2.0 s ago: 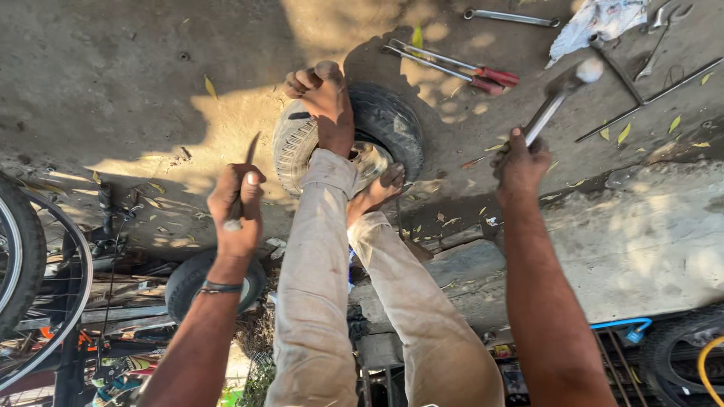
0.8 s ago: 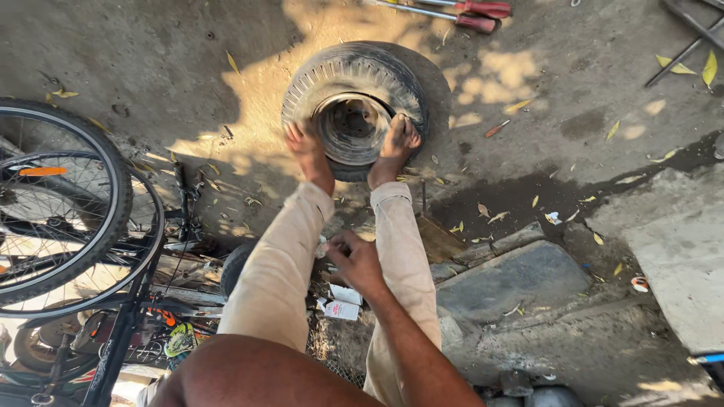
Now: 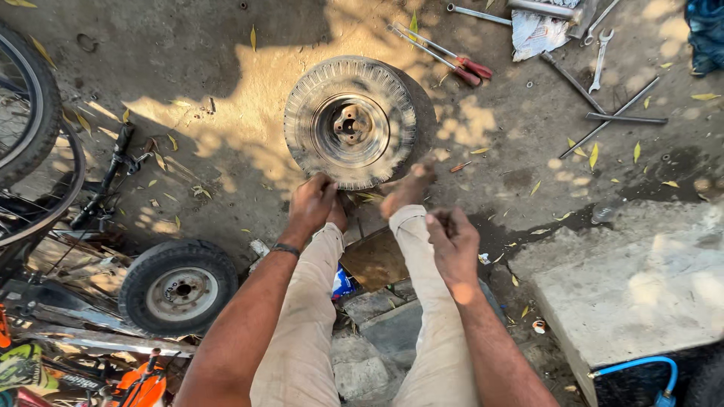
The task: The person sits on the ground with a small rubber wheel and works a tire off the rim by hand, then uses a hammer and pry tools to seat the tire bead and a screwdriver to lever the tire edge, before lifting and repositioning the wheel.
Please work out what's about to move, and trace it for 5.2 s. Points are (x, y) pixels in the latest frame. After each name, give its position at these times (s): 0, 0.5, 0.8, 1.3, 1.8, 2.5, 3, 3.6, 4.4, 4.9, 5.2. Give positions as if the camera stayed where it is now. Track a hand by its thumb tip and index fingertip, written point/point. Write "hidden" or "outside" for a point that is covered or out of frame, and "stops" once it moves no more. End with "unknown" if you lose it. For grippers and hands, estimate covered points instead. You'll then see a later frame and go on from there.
small rubber wheel with steel rim: (350, 122) (347, 127) (342, 131) (351, 147) (362, 121) stops
red-handled screwdriver lever: (439, 59) (439, 59) (439, 59) (439, 59) (439, 59) (408, 150) (339, 171) (316, 103) (316, 85) (313, 77) (329, 80)
red-handled screwdriver lever: (448, 54) (448, 54) (448, 54) (448, 54) (448, 54) (419, 143) (365, 174) (385, 87) (377, 74) (371, 77) (377, 83)
left hand: (344, 185)/(337, 183) (351, 106)/(354, 114) (329, 101)/(352, 105) (275, 155)/(307, 140) (385, 226)/(385, 217) (400, 196)/(406, 197) (345, 197)/(344, 186) (320, 124)/(319, 124) (309, 93)/(307, 58) (293, 86)/(293, 85) (312, 95)/(311, 95)
right hand: (426, 220)/(427, 220) (407, 207)/(411, 214) (421, 196)/(425, 205) (378, 245)/(385, 246) (442, 122)/(452, 113) (407, 191)/(414, 186) (383, 213)/(383, 195) (396, 99)/(401, 96) (383, 96)/(397, 87) (378, 108)/(390, 96) (385, 106)/(392, 106)

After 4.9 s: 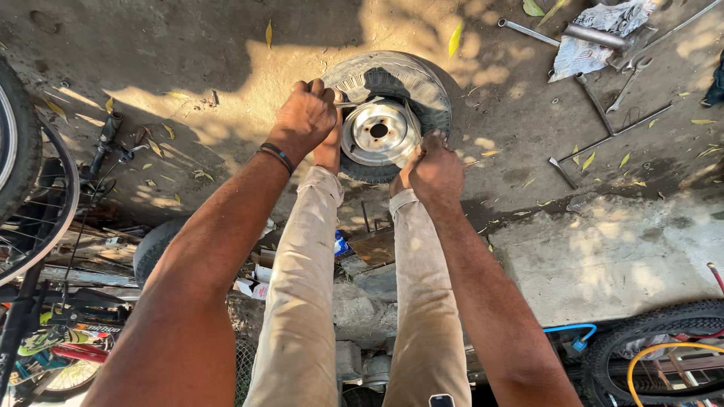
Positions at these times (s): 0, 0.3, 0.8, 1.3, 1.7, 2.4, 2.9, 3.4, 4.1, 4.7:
red-handled screwdriver lever: (346, 105) (363, 109) (369, 146) (375, 181) (379, 208) (387, 204) (385, 185) (385, 179) (370, 189) (349, 166)
red-handled screwdriver lever: (413, 122) (419, 132) (421, 150) (426, 161) (436, 192) (435, 189) (444, 179) (456, 174) (417, 190) (393, 184)
left hand: (325, 116)/(322, 110) (343, 124)/(341, 120) (362, 115)/(361, 108) (368, 125)/(370, 126) (386, 217)/(381, 197) (403, 221)/(396, 218) (401, 205)/(389, 200) (399, 199)/(387, 195) (377, 209)/(365, 202) (336, 178)/(336, 173)
right hand: (415, 152)/(427, 137) (422, 153)/(429, 149) (432, 164)/(436, 159) (445, 175)/(448, 169) (460, 210)/(457, 204) (452, 207)/(455, 205) (466, 187)/(475, 191) (482, 179)/(485, 180) (425, 211)/(428, 208) (377, 206)/(387, 196)

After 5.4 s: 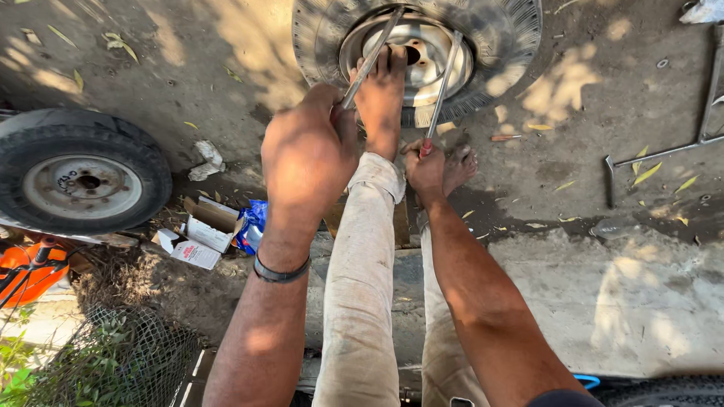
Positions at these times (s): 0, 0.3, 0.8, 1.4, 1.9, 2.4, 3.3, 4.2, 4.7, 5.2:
red-handled screwdriver lever: (369, 64) (372, 92) (363, 87) (373, 62) (371, 46) (371, 44) (387, 47) (387, 47) (387, 47) (384, 36)
red-handled screwdriver lever: (441, 99) (447, 95) (449, 95) (489, 89) (496, 79) (543, 113) (586, 72) (447, 124) (415, 97) (473, 92)
left hand: (346, 107)/(341, 103) (361, 150)/(351, 136) (346, 128)/(331, 97) (345, 107)/(340, 97) (338, 96)/(338, 103) (335, 102)/(335, 108) (636, 98)/(663, 75) (457, 139)/(460, 107) (418, 80)/(418, 63) (400, 85)/(398, 54)
right hand: (409, 138)/(403, 140) (421, 136)/(408, 137) (427, 127)/(414, 131) (486, 117)/(492, 125) (529, 90)/(544, 91) (569, 150)/(592, 151) outside (433, 170)/(436, 159) (358, 107)/(368, 112) (492, 105)/(497, 101)

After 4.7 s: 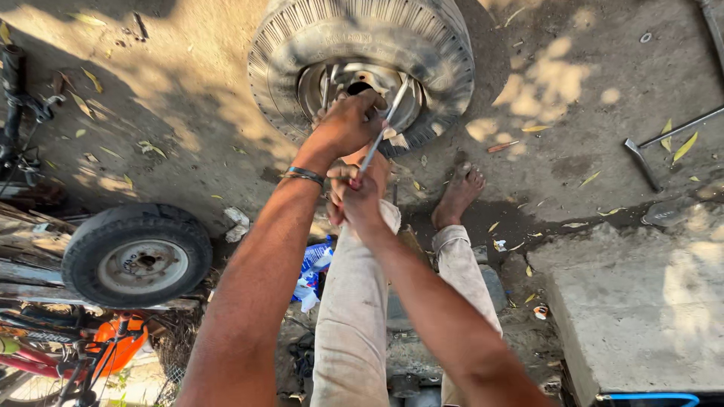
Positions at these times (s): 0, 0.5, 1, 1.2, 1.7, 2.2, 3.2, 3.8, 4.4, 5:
red-handled screwdriver lever: (377, 138) (446, 114) (477, 143) (531, 109) (530, 94) (502, 103) (403, 85) (412, 132) (449, 164) (463, 152)
left hand: (382, 120)/(380, 104) (371, 126)/(363, 100) (362, 124)/(358, 104) (418, 115)/(420, 95) (562, 105)/(574, 85) (531, 140)/(545, 120) (393, 115)/(392, 99) (399, 117)/(393, 113) (458, 178)/(467, 154) (500, 196)/(502, 180)
right hand: (326, 160)/(336, 163) (469, 122)/(472, 117) (515, 175)/(522, 168) (638, 65)/(623, 75) (665, 62)/(621, 77) (563, 88)/(564, 93) (306, 121)/(317, 111) (390, 171)/(401, 171) (470, 202)/(474, 202) (540, 168)/(524, 162)

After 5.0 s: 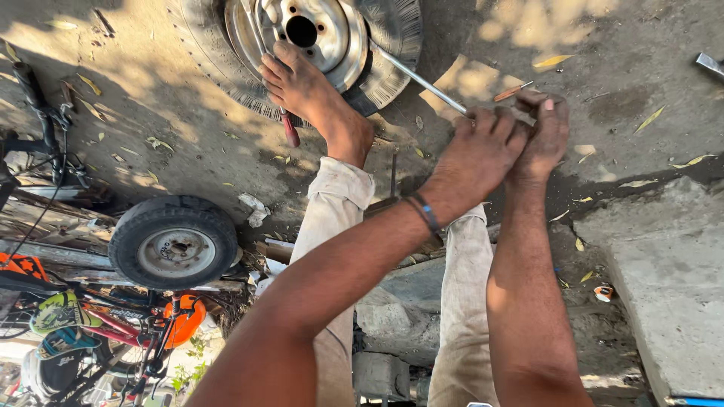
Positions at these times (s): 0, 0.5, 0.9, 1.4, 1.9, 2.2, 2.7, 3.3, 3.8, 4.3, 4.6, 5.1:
red-handled screwdriver lever: (275, 90) (275, 90) (275, 90) (275, 90) (275, 90) (277, 66) (283, 86) (322, 88) (345, 120) (615, 50) stops
red-handled screwdriver lever: (447, 99) (433, 96) (420, 103) (392, 134) (298, 66) (321, 95) (334, 99) (352, 139) (355, 169) (364, 124) (385, 143) (402, 143)
left hand: (497, 149)/(500, 128) (494, 149)/(489, 139) (467, 166)/(467, 146) (393, 165)/(379, 131) (234, 72)/(238, 73) (304, 122)/(284, 118) (327, 126)/(310, 126) (307, 129)/(274, 115) (334, 187)/(327, 186) (415, 154)/(402, 145) (396, 141)/(386, 126) (417, 121)/(404, 112)
right hand: (550, 105)/(530, 101) (546, 103)/(516, 94) (531, 139)/(517, 122) (399, 151)/(396, 159) (237, 39)/(225, 47) (293, 122)/(285, 131) (433, 163)/(432, 162) (332, 166)/(338, 179) (352, 214)/(361, 213) (378, 204)/(377, 210) (394, 194)/(386, 199) (417, 180)/(418, 190)

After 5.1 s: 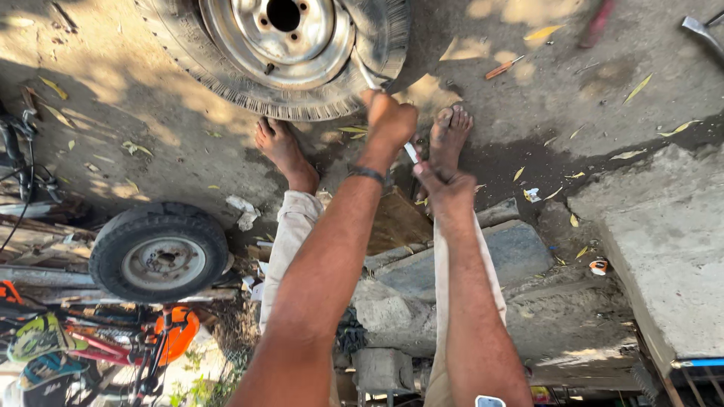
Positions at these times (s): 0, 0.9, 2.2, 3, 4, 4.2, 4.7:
small rubber wheel with steel rim: (275, 25) outside (293, 34) (326, 1) (364, 17) (356, 11) hidden
red-handled screwdriver lever: (396, 127) (324, 139) (363, 138) (403, 101) (368, 86) (354, 75) (327, 97)
left hand: (410, 103)/(396, 95) (344, 117)/(343, 128) (386, 142)/(353, 133) (419, 64)/(429, 55) (243, 49)/(276, 28) (232, 58)/(268, 36) unknown
right hand: (415, 163)/(416, 174) (292, 145)/(287, 146) (370, 164)/(383, 198) (382, 140)/(369, 129) (390, 132)/(387, 100) (380, 123)/(379, 95) (338, 163)/(346, 137)

